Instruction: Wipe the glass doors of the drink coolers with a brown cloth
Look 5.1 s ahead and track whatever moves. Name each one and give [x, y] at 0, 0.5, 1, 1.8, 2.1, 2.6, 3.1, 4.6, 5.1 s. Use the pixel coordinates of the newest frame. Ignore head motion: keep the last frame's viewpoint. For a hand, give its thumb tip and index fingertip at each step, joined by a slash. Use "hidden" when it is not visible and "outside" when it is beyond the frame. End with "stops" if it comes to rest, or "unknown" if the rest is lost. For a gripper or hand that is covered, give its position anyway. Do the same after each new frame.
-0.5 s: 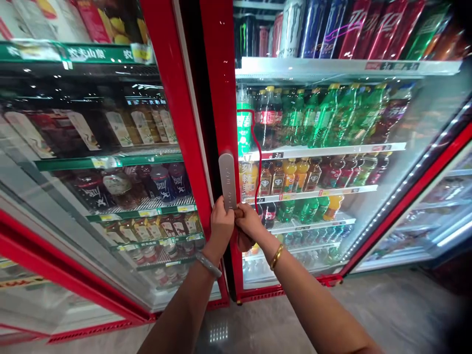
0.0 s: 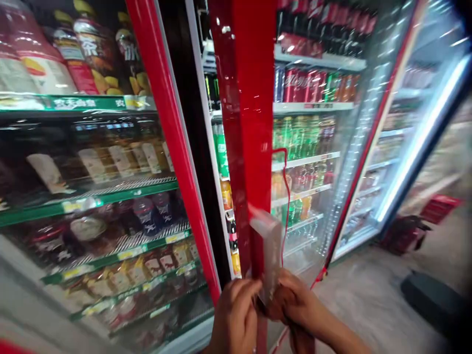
red-framed glass cooler door: [310, 148] outside outside outside outside outside outside outside outside
left hand: [243, 296]/[256, 276] outside unknown

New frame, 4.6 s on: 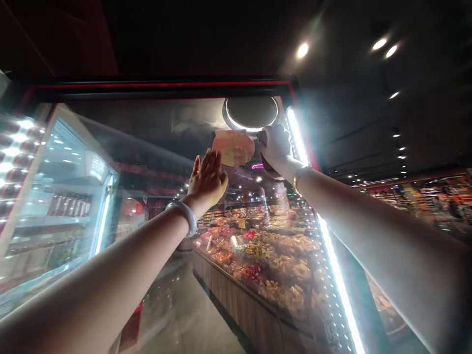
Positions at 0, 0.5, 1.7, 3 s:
brown cloth: [270, 150] [255, 164] [208, 170] [213, 170]
red-framed glass cooler door: [177, 246] [179, 257] [194, 265] [210, 259]
left hand: [223, 172]/[219, 152] [205, 176]/[202, 154] [186, 186]/[183, 163] [165, 208]/[165, 183]
right hand: [259, 141]/[256, 133] [242, 163]/[235, 155] [202, 170]/[193, 158] [205, 170]/[196, 162]

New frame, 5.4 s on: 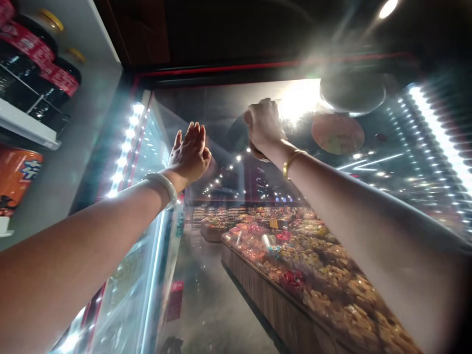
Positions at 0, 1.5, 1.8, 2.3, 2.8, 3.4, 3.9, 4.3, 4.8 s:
brown cloth: [258, 130] [223, 208] [210, 182] [240, 196] [276, 203] [297, 198] [329, 202] [370, 213] [412, 216]
red-framed glass cooler door: [269, 241] [293, 258] [294, 264] [300, 270] [288, 257] [265, 255] [261, 250] [267, 252] [279, 258]
left hand: [206, 151]/[204, 126] [179, 223]/[177, 194] [168, 230]/[163, 200] [199, 237]/[198, 204] [235, 236]/[236, 200] [266, 232]/[268, 195] [297, 233]/[299, 194] [334, 241]/[335, 200] [377, 245]/[368, 203]
right hand: [246, 117]/[237, 113] [217, 212]/[203, 208] [195, 187]/[185, 181] [225, 206]/[213, 195] [268, 212]/[253, 199] [290, 215]/[275, 203] [325, 214]/[310, 200] [358, 222]/[345, 205] [395, 221]/[383, 199]

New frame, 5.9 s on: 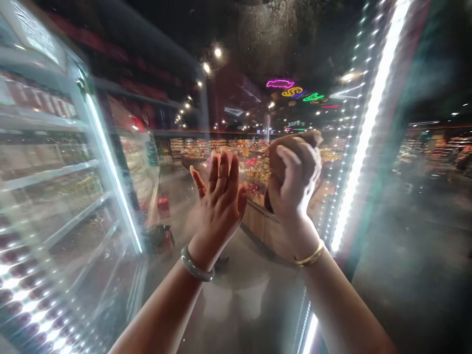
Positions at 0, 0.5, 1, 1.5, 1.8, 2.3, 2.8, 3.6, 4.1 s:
brown cloth: [290, 162] [261, 174] [236, 176] [215, 177] [206, 210] [197, 216] [164, 179] [177, 251] [199, 253]
red-framed glass cooler door: [195, 177] [187, 173] [185, 170] [182, 174] [182, 171] [185, 179] [193, 178] [208, 176] [194, 170]
left hand: [243, 190]/[237, 159] [229, 195]/[221, 166] [200, 200]/[189, 172] [170, 207]/[157, 178] [159, 210]/[143, 183] [142, 217]/[116, 189] [127, 218]/[101, 190] [136, 257]/[117, 237] [160, 260]/[139, 241]
right hand: [276, 177]/[278, 155] [251, 189]/[250, 169] [227, 192]/[221, 172] [204, 192]/[194, 173] [199, 220]/[184, 209] [188, 229]/[168, 224] [151, 197]/[132, 182] [172, 264]/[156, 262] [195, 266]/[179, 265]

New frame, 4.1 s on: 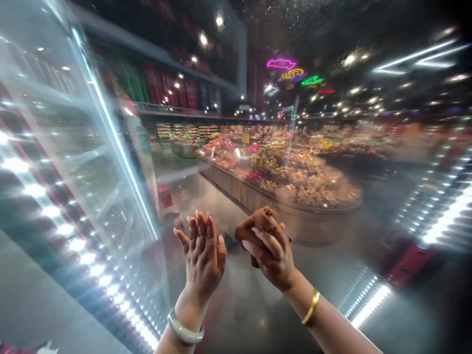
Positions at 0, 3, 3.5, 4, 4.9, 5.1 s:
brown cloth: [258, 230] [323, 274] [295, 275] [273, 281] [238, 270] [210, 246]
red-framed glass cooler door: [247, 152] [264, 171] [257, 185] [253, 188] [236, 193] [235, 194]
left hand: [220, 239]/[211, 221] [283, 278]/[287, 259] [256, 280]/[258, 263] [232, 284]/[233, 268] [205, 289]/[200, 274] [200, 293]/[189, 278]
right hand: [254, 241]/[245, 241] [304, 285]/[301, 285] [282, 283]/[278, 285] [267, 290]/[257, 291] [230, 285]/[218, 285] [197, 278]/[184, 275]

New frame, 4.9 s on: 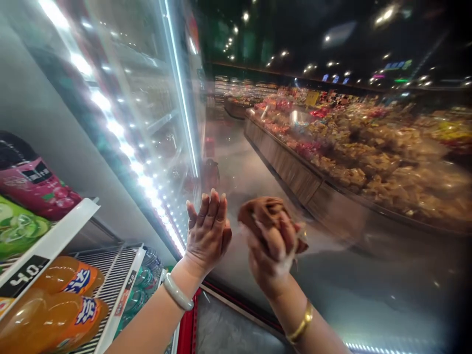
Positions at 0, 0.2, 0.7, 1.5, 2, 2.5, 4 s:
brown cloth: [267, 220] [243, 178] [288, 234] [288, 257] [307, 269] [341, 287] [352, 302]
red-framed glass cooler door: [299, 123] [297, 123] [297, 137] [314, 142] [331, 158] [348, 183] [319, 201]
left hand: [224, 222]/[223, 203] [218, 223]/[211, 202] [235, 240]/[238, 224] [259, 249]/[262, 233] [277, 258]/[287, 246] [309, 276]/[321, 263] [296, 284]/[310, 278]
right hand: [252, 231]/[239, 223] [219, 205]/[206, 194] [273, 247]/[257, 242] [282, 267]/[267, 268] [303, 282]/[289, 282] [336, 300]/[321, 297] [335, 304]/[325, 305]

